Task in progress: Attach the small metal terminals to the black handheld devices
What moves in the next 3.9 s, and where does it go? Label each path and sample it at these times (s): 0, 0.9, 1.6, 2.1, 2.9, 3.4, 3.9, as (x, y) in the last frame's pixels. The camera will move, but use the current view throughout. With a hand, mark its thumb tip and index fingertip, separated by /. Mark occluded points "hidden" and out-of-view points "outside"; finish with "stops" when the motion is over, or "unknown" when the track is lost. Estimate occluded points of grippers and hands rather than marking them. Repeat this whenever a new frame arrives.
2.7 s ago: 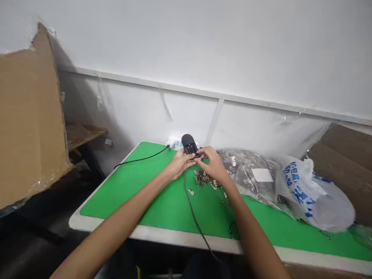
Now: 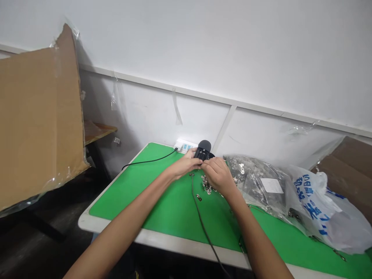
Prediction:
black handheld device: (203, 152) (189, 173) (189, 183) (188, 187) (187, 186) (209, 155) (201, 151)
left hand: (203, 161)/(203, 149) (199, 151)/(199, 157) (202, 167)/(201, 169) unknown
right hand: (205, 168)/(197, 168) (207, 166)/(208, 154) (201, 172)/(195, 164) (200, 177)/(193, 168) (200, 175)/(195, 175) (224, 151)/(221, 152) (208, 178)/(210, 177)

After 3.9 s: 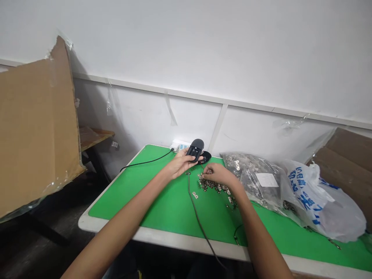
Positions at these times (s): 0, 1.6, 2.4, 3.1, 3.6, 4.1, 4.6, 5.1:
black handheld device: (195, 151) (192, 154) (194, 156) (189, 155) (192, 157) (191, 156) (191, 156) (194, 160)
small metal terminal: hidden hidden hidden (221, 171) (214, 162) (210, 161) (210, 161) (202, 162)
left hand: (197, 159)/(195, 148) (198, 151)/(191, 150) (201, 154)/(193, 152) (196, 152)/(190, 151) (193, 151)/(197, 152) (193, 151)/(196, 152) (193, 150)/(195, 150) (198, 154)/(200, 155)
right hand: (203, 177)/(205, 176) (220, 177)/(214, 176) unknown

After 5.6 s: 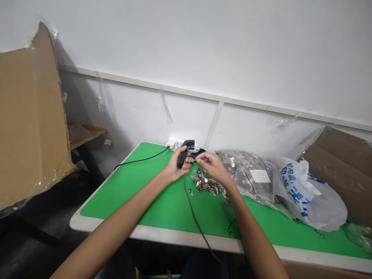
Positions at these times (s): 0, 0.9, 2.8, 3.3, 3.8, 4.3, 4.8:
black handheld device: (185, 153) (192, 155) hidden (193, 157) (193, 158) (194, 159) (195, 161)
left hand: (188, 146)/(190, 155) (188, 148)/(197, 159) unknown
right hand: (197, 160)/(196, 161) (198, 159)/(197, 161) (194, 161)/(191, 161) (193, 164)/(187, 164) (195, 162)/(192, 161) (195, 159)/(193, 159) (195, 160)/(194, 163)

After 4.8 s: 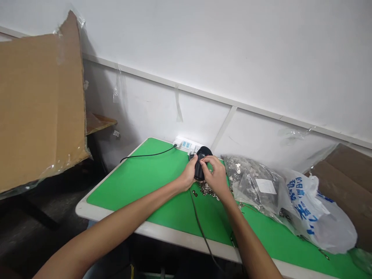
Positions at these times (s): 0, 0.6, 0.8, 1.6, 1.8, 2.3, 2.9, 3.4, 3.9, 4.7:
left hand: (196, 155)/(204, 161) (200, 155)/(209, 160) (201, 157)/(207, 163) (203, 161)/(207, 165) (202, 162)/(207, 167) (204, 162)/(207, 165) (197, 148)/(208, 156) (200, 153)/(206, 152) (200, 149)/(207, 155) (199, 149)/(199, 147)
right hand: (203, 161)/(201, 164) (203, 167)/(206, 159) (195, 178)/(199, 166) (195, 176)/(198, 166) (194, 177)/(198, 168) (193, 179)/(198, 169) (195, 178)/(203, 161) (203, 159)/(217, 148) (218, 153)/(210, 151) (206, 157)/(205, 159)

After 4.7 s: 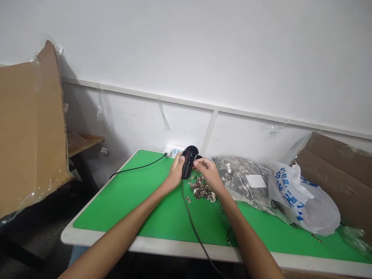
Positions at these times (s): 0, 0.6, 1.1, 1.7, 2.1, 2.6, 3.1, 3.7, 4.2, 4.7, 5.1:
left hand: (186, 155)/(188, 154) (187, 158)/(190, 154) (187, 159)/(190, 155) (186, 157)/(190, 155) (186, 159)/(190, 155) (187, 159)/(191, 155) (187, 159)/(190, 154) (188, 161)/(190, 156) (189, 158)/(191, 158) (194, 161)/(193, 161) (196, 163)/(192, 161)

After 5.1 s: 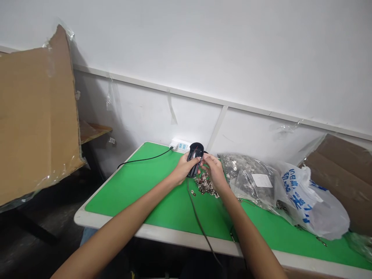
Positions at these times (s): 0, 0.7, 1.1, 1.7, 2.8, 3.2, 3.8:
black handheld device: (195, 159) (188, 156) (191, 158) (184, 152) (192, 152) (196, 153) (192, 161)
left hand: (203, 157)/(199, 156) (194, 152)/(195, 156) (194, 156)/(196, 161) (188, 148)/(189, 151) (189, 145)/(194, 149) (200, 157)/(195, 146) (201, 156)/(197, 156)
right hand: (203, 156)/(201, 155) (201, 158)/(197, 154) (199, 159)/(199, 162) (191, 166)/(192, 160) (209, 164)/(209, 165) (208, 160)/(207, 162) (205, 174)/(206, 174)

